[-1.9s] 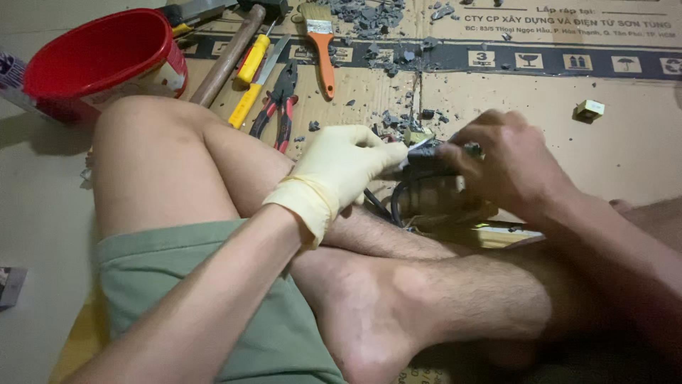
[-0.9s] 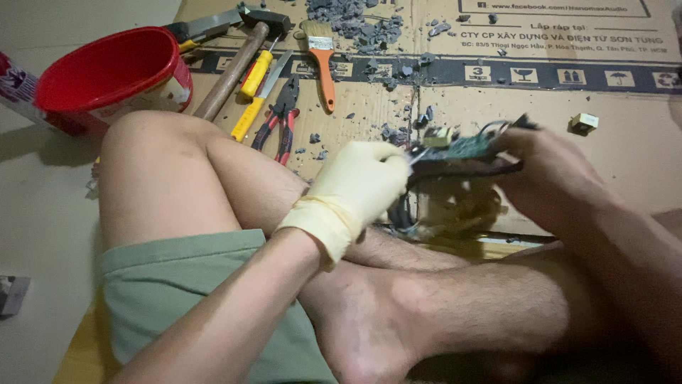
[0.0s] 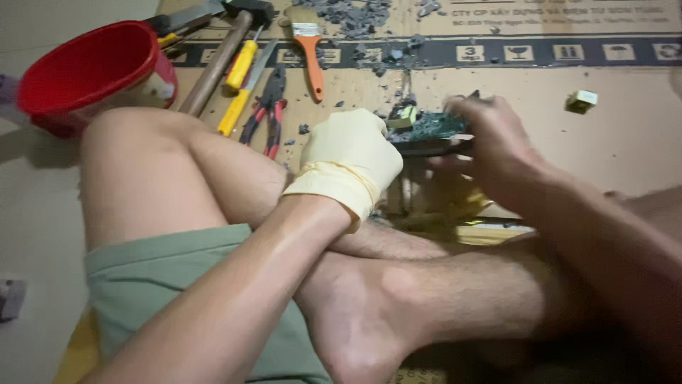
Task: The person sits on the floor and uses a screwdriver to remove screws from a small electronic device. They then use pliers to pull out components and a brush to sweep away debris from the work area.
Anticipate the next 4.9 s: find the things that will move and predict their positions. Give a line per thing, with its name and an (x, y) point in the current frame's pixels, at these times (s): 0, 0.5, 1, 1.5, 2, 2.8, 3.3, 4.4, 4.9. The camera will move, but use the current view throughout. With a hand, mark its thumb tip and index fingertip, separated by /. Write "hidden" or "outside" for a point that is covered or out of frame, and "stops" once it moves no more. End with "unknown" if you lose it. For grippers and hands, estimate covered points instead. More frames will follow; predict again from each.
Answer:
green circuit board with black cables: (428, 128) (433, 129) (493, 77) (441, 132) (470, 93) (425, 150) (441, 152) (423, 157) (428, 142)
small clear-handled screwdriver: (388, 143) (383, 143) (385, 120) (375, 101) (370, 42) hidden hidden hidden hidden
left hand: (373, 160)/(381, 158) (370, 154)/(385, 137) (375, 126)/(389, 127) (368, 110)/(387, 110) (365, 85)/(370, 38) (398, 137)/(393, 147) (412, 145)/(412, 144) (397, 146)/(406, 174) (406, 137)/(398, 148)
right hand: (446, 99)/(439, 119) (447, 121)/(408, 137) (496, 88)/(490, 77) (449, 133)/(431, 130) (464, 109)/(455, 103) (433, 147)/(424, 148) (437, 143)/(433, 147) (431, 160)/(420, 167) (431, 154)/(433, 153)

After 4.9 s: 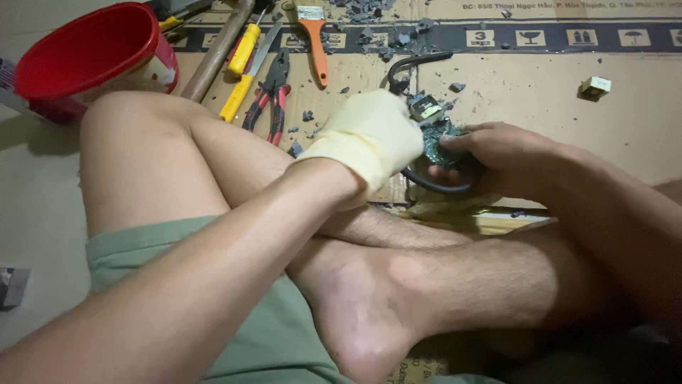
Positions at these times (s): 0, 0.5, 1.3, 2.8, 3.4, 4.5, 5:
green circuit board with black cables: (436, 130) (439, 130) (436, 126) (443, 123) (443, 121) (451, 145) (444, 156)
left hand: (415, 123)/(406, 135) (411, 124)/(406, 132) (424, 135)/(420, 144) (425, 137)/(425, 149) (422, 131)/(425, 140) (429, 122)/(423, 125) (433, 124)/(428, 127)
right hand: (439, 142)/(441, 141) (436, 142)/(431, 157) (442, 141)/(447, 153) (440, 146)/(452, 150) (431, 145)/(444, 151) (427, 154)/(441, 163) (434, 157)/(447, 159)

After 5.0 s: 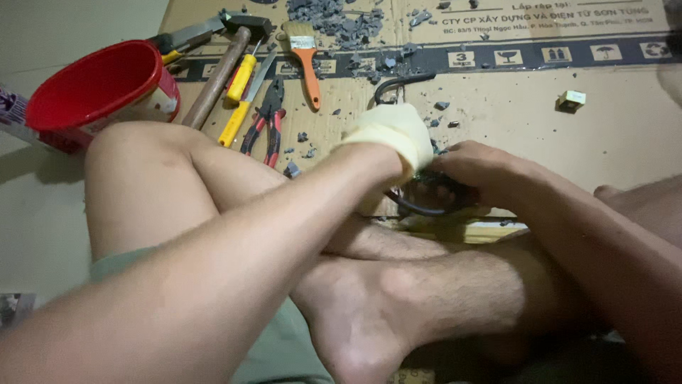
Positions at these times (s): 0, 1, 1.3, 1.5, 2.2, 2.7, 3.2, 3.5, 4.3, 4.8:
green circuit board with black cables: (432, 171) (426, 168) (420, 168) (419, 168) (416, 169) (416, 170) (409, 173) (406, 173) (410, 170) (404, 173)
left hand: (418, 141)/(415, 144) (390, 171)/(384, 174) (383, 181)/(378, 184) (381, 180)/(380, 186) (384, 188)/(385, 196) (377, 191)/(376, 194) (381, 178)/(375, 187) (374, 177)/(369, 188) (371, 176)/(366, 183) (368, 176)/(364, 184)
right hand: (422, 172)/(435, 172) (431, 152)/(430, 149) (420, 141)/(428, 154) (417, 148)/(418, 154) (396, 142)/(400, 152) (404, 148)/(418, 153) (415, 152)/(420, 148) (419, 164)/(421, 165) (427, 152)/(428, 160) (418, 160)/(426, 154)

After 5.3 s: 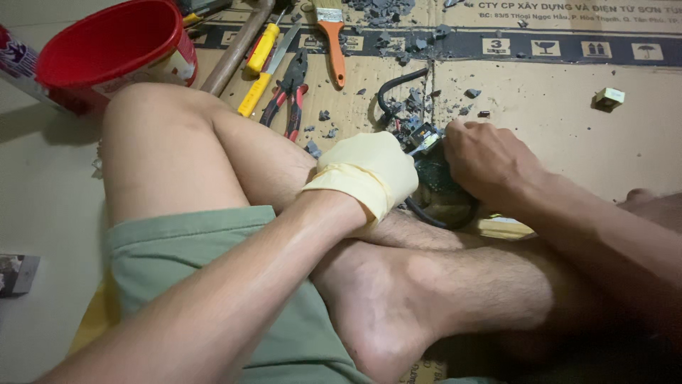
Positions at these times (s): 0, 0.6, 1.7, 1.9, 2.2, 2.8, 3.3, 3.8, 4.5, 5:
green circuit board with black cables: (432, 158) (432, 157) (433, 158) (430, 157) (433, 162) (439, 159) (438, 160) (438, 162) (432, 135) (435, 155)
small clear-handled screwdriver: (413, 153) (414, 151) (415, 152) (413, 151) (414, 151) (427, 151) (430, 156) (433, 161) (403, 135) (404, 145)
left hand: (399, 160)/(391, 168) (400, 161)/(392, 166) (399, 159)/(396, 167) (399, 159)/(395, 165) (400, 162)/(395, 170) (425, 160)/(409, 174) (431, 155)/(417, 167) (422, 168)/(409, 175) (399, 134)/(386, 153) (387, 161)/(378, 158)
right hand: (452, 144)/(456, 155) (458, 143)/(457, 146) (451, 134)/(450, 140) (448, 132)/(449, 140) (442, 151)/(453, 163) (451, 167)/(463, 159) (448, 167)/(457, 160) (441, 165)/(458, 159) (428, 119)/(439, 123) (422, 200)/(470, 157)

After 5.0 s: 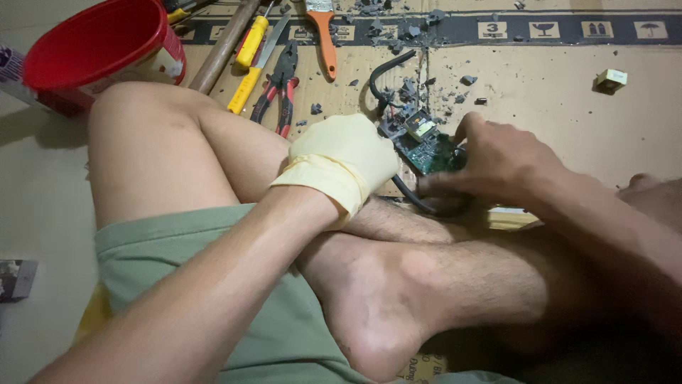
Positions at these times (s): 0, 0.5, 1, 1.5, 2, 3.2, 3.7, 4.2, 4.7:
green circuit board with black cables: (428, 146) (448, 95) (469, 90) (472, 121) (445, 131) (438, 142) (438, 143) (436, 147) (440, 140)
small clear-handled screwdriver: (395, 137) (403, 129) (412, 107) (405, 112) (386, 124) (417, 124) (407, 124) (428, 123) (400, 122)
left hand: (378, 153)/(370, 151) (392, 136)/(379, 157) (399, 117)/(384, 152) (394, 120)/(379, 157) (375, 128)/(378, 116) (403, 123)/(399, 147) (395, 127)/(391, 130) (389, 105)/(388, 111) (391, 124)/(400, 128)
right hand: (416, 192)/(465, 147) (467, 95)/(475, 68) (504, 81)/(518, 70) (505, 131)/(512, 113) (444, 149)/(473, 132) (449, 146)/(462, 146) (450, 149)/(462, 143) (465, 140)/(452, 146) (446, 153)/(451, 140)

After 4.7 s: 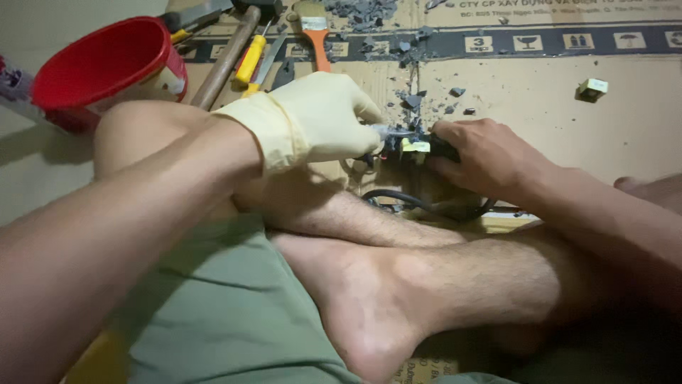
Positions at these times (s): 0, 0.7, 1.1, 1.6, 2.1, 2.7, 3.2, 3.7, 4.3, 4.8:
green circuit board with black cables: (429, 149) (426, 162) (424, 169) (433, 132) (457, 106) (446, 138) (431, 118) (434, 109) (435, 116) (434, 108)
small clear-handled screwdriver: (390, 133) (401, 140) (408, 144) (388, 131) (384, 143) (386, 153) (385, 132) (400, 113) (395, 114) (391, 115)
left hand: (381, 136)/(390, 139) (444, 128)/(433, 122) (391, 136)/(379, 137) (370, 132)/(380, 138) (369, 141)/(387, 137) (372, 152)/(387, 155) (368, 136)/(389, 139) (373, 111)/(379, 129) (383, 117)/(383, 107) (363, 123)/(373, 140)
right hand: (436, 161)/(441, 149) (441, 148)/(440, 152) (447, 153)/(433, 154) (444, 128)/(456, 126) (479, 90)/(498, 95) (478, 132)/(481, 125) (432, 129)/(433, 107) (433, 118)/(444, 89) (427, 128)/(441, 102) (433, 115)/(440, 100)

